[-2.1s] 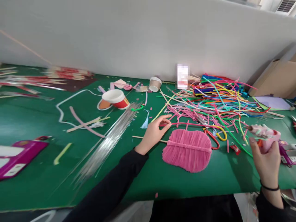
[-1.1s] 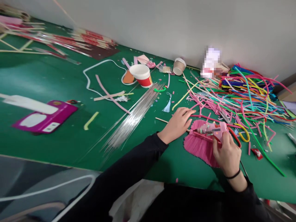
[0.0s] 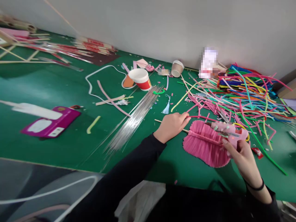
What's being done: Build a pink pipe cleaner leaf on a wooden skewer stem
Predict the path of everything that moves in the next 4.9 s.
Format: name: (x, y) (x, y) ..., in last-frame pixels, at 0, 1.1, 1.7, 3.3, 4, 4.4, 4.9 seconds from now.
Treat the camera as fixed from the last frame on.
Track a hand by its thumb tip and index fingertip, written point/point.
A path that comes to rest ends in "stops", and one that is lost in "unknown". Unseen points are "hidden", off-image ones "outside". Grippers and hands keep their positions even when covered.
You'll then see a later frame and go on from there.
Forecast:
pink hot glue gun: (231, 131) (212, 142) (213, 139) (222, 126) (214, 119) stops
pink pipe cleaner leaf on a skewer: (206, 142) (204, 152) (204, 152) (208, 155) stops
left hand: (189, 118)/(187, 117) (191, 117)/(191, 116) (191, 117)/(191, 115) (227, 150)/(220, 135) (222, 140)/(215, 128) (221, 137)/(215, 127) (222, 137)/(215, 127)
right hand: (222, 140)/(222, 144) (208, 145)/(212, 149) (206, 142)/(201, 138) (218, 133)/(209, 129) (208, 95)/(205, 96) (204, 88)/(203, 88) unknown

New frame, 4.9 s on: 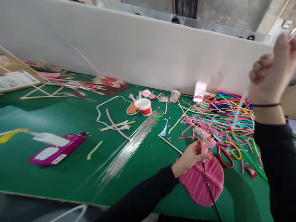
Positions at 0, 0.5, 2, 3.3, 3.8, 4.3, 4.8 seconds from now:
long translucent glue stick: (244, 97) (250, 154) (248, 149) (260, 170) (252, 159) (241, 154) (245, 158)
left hand: (212, 155)/(208, 146) (211, 153)/(206, 144) (211, 153)/(206, 144) (207, 143)/(204, 144) (208, 151)/(203, 150) (210, 152)/(204, 153) (213, 156)/(208, 154)
right hand: (283, 39)/(275, 41) (275, 132)/(264, 131) (234, 142)/(228, 139) (221, 146)/(222, 145) (223, 146)/(223, 147) (221, 144)/(220, 146) (230, 144)/(215, 139)

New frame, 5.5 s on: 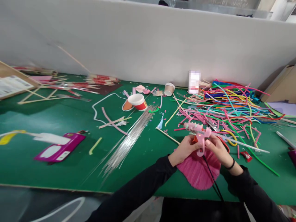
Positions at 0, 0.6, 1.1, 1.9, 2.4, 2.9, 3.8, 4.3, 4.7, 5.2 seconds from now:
pink hot glue gun: (199, 132) (222, 125) (222, 128) (197, 138) (196, 139) (197, 138) (206, 136) (208, 137) (218, 130) (231, 116)
pink pipe cleaner leaf on a skewer: (199, 164) (197, 161) (196, 160) (195, 152) (195, 153) (195, 153) (196, 152) (196, 151) (196, 151) (198, 153)
long translucent glue stick: (240, 143) (257, 144) (257, 142) (245, 145) (242, 146) (242, 142) (240, 139) (242, 141) (260, 154) (212, 164)
left hand: (204, 144)/(203, 142) (197, 140)/(191, 141) (184, 128)/(178, 133) (182, 121)/(178, 129) (183, 121)/(179, 129) (183, 121)/(179, 128) (182, 121)/(178, 129) (182, 121)/(178, 129) (181, 121)/(177, 129) (201, 132)/(204, 131)
right hand: (205, 141)/(199, 136) (219, 129)/(214, 131) (215, 131)/(214, 135) (198, 143)/(201, 148) (198, 144)/(199, 149) (199, 145)/(205, 149) (199, 142)/(201, 144) (202, 142)/(205, 148) (210, 133)/(211, 132) (228, 122)/(229, 120)

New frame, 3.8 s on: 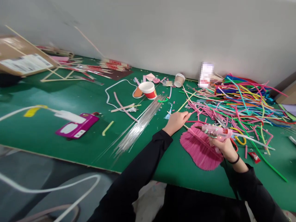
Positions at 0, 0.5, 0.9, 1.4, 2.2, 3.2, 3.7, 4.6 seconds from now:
pink hot glue gun: (218, 132) (220, 134) (236, 128) (248, 115) (245, 118) (278, 139) (270, 144) hidden
long translucent glue stick: (253, 140) (255, 142) (276, 158) (218, 160) (196, 152) (233, 137) (233, 133) (229, 133)
left hand: (191, 114)/(186, 121) (191, 114)/(186, 121) (190, 114)/(185, 121) (211, 127)/(213, 127) (218, 135)/(218, 143) (216, 134)/(213, 132) (216, 126)/(218, 121) (199, 118)/(202, 115)
right hand: (208, 137)/(209, 139) (210, 137)/(213, 144) (221, 130)/(220, 129) (238, 121)/(240, 119) (231, 125)/(234, 121) (268, 143)/(273, 142) (264, 145)/(269, 149) (255, 127)/(254, 125)

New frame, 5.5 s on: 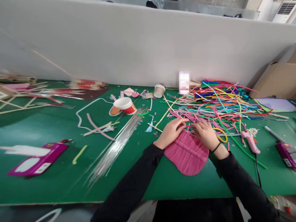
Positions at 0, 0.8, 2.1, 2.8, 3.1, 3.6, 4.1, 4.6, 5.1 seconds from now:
pink pipe cleaner leaf on a skewer: (187, 152) (187, 151) (187, 143) (193, 159) (194, 159) (194, 158) (189, 154) stops
long dark pink pipe cleaner: (191, 128) (225, 134) (221, 118) (230, 116) (229, 117) (237, 119) (231, 120) (235, 136) (235, 140)
left hand: (185, 125)/(189, 121) (166, 136)/(169, 134) (182, 125)/(171, 103) (194, 138)/(188, 112) (194, 137)/(189, 114) (194, 136)/(189, 112) (192, 132)/(186, 112) stops
right hand: (194, 130)/(192, 127) (225, 116)/(226, 110) (222, 117)/(218, 120) (225, 113)/(221, 117) (223, 116)/(220, 119) (220, 118)/(218, 120) (199, 125)/(198, 127) (197, 126)/(196, 129) (197, 127)/(196, 129)

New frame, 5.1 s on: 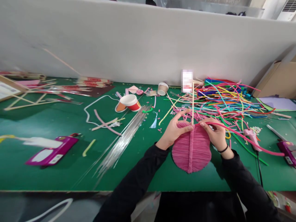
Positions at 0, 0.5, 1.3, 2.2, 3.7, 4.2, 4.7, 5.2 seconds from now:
pink pipe cleaner leaf on a skewer: (191, 148) (191, 148) (191, 148) (189, 153) (192, 121) stops
long dark pink pipe cleaner: (239, 134) (235, 123) (226, 120) (215, 119) (215, 105) (214, 105) (215, 103) (216, 105)
left hand: (195, 127)/(190, 110) (195, 129)/(191, 111) (195, 127)/(192, 113) (191, 127)/(189, 115) (195, 108)/(197, 100) (197, 108)/(199, 104) (197, 106)/(197, 95) (197, 106)/(198, 96)
right hand: (201, 123)/(199, 125) (200, 123)/(199, 126) (201, 121)/(196, 122) (194, 129)/(192, 126) (201, 108)/(195, 106) (204, 109)/(197, 109) (212, 107)/(206, 107) (210, 109)/(205, 107)

